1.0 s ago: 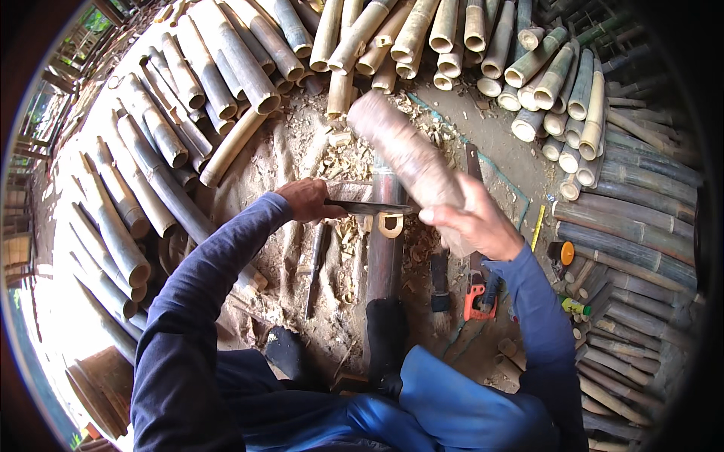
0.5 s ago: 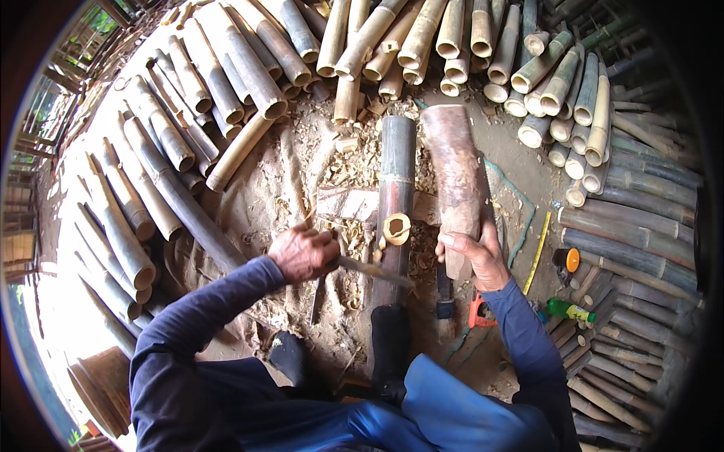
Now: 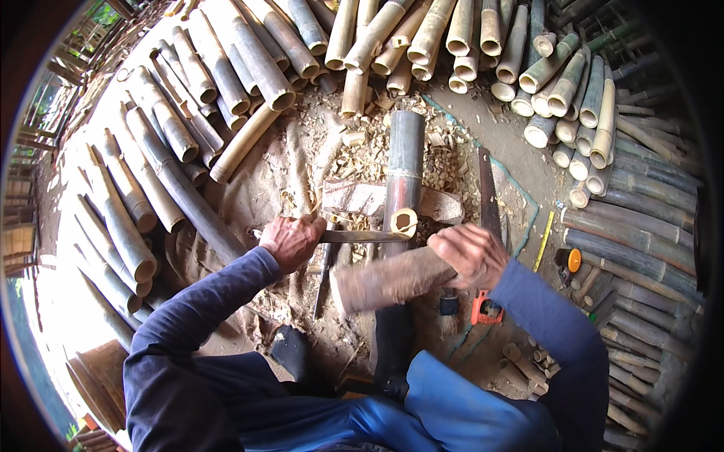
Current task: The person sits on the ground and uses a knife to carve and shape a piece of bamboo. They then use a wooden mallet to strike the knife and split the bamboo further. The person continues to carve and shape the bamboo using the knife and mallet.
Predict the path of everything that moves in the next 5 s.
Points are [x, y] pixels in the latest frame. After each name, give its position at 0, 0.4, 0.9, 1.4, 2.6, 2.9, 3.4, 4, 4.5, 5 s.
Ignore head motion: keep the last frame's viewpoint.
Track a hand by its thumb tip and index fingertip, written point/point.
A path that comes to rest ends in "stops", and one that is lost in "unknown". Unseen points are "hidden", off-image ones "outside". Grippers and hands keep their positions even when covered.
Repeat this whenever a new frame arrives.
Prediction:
wooden mallet: [402, 278] [405, 251] [389, 298] [421, 268] [422, 300] [456, 205] [497, 190] stops
long straight knife with black wrapped handle: [337, 236] [337, 232] [328, 181] [354, 239] [355, 231] [335, 162] [293, 169] [295, 176] stops
curved carving knife with thick black handle: [449, 303] [449, 303] [449, 303] [449, 303] [449, 303] [449, 303] [449, 303] [509, 363] outside [417, 292]
left hand: [314, 234]/[311, 231] [314, 232]/[311, 228] [328, 209]/[320, 211] [337, 235]/[332, 233] [329, 229]/[327, 224] [337, 196]/[325, 202] [283, 201]/[280, 173] [219, 228]/[216, 224] [269, 224]/[273, 192] [441, 300]/[482, 270]
right hand: [441, 266]/[437, 235] [442, 255]/[431, 225] [432, 292]/[421, 266] [457, 268]/[450, 237] [466, 266]/[455, 237] [478, 237]/[492, 208] [484, 239]/[496, 229] [468, 310]/[479, 296] [493, 315]/[493, 302] [437, 253]/[430, 252]

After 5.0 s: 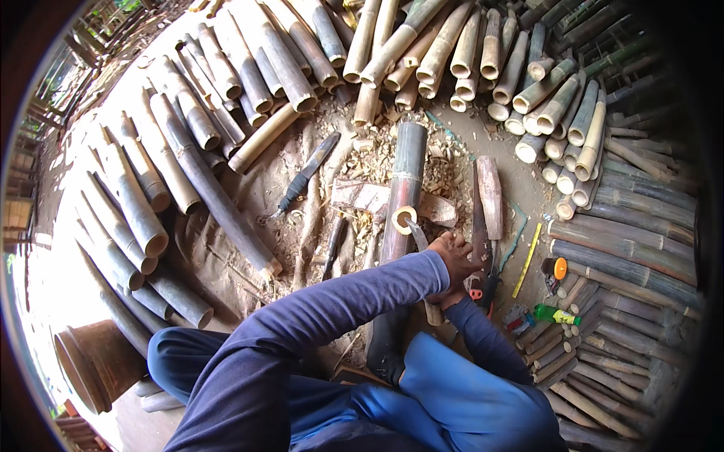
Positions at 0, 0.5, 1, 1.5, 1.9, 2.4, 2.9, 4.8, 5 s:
curved carving knife with thick black handle: [425, 251] [406, 164] [412, 205] [385, 243] [390, 232] [392, 236] [390, 245] [404, 253] [423, 248]
left hand: [437, 291]/[474, 266] [461, 232]/[480, 190] [462, 261]/[467, 204] [359, 305]/[350, 266] [351, 274]/[349, 259] [353, 281]/[349, 261] [383, 304]/[364, 295] [378, 312]/[367, 305] [418, 316]/[402, 306]
right hand: [434, 252]/[427, 251] [444, 224]/[445, 216] [446, 257]/[447, 245] [402, 249]/[383, 260] [400, 241]/[384, 248] [402, 243]/[386, 249] [387, 240]/[380, 253] [400, 249]/[393, 263] [411, 248]/[412, 265]

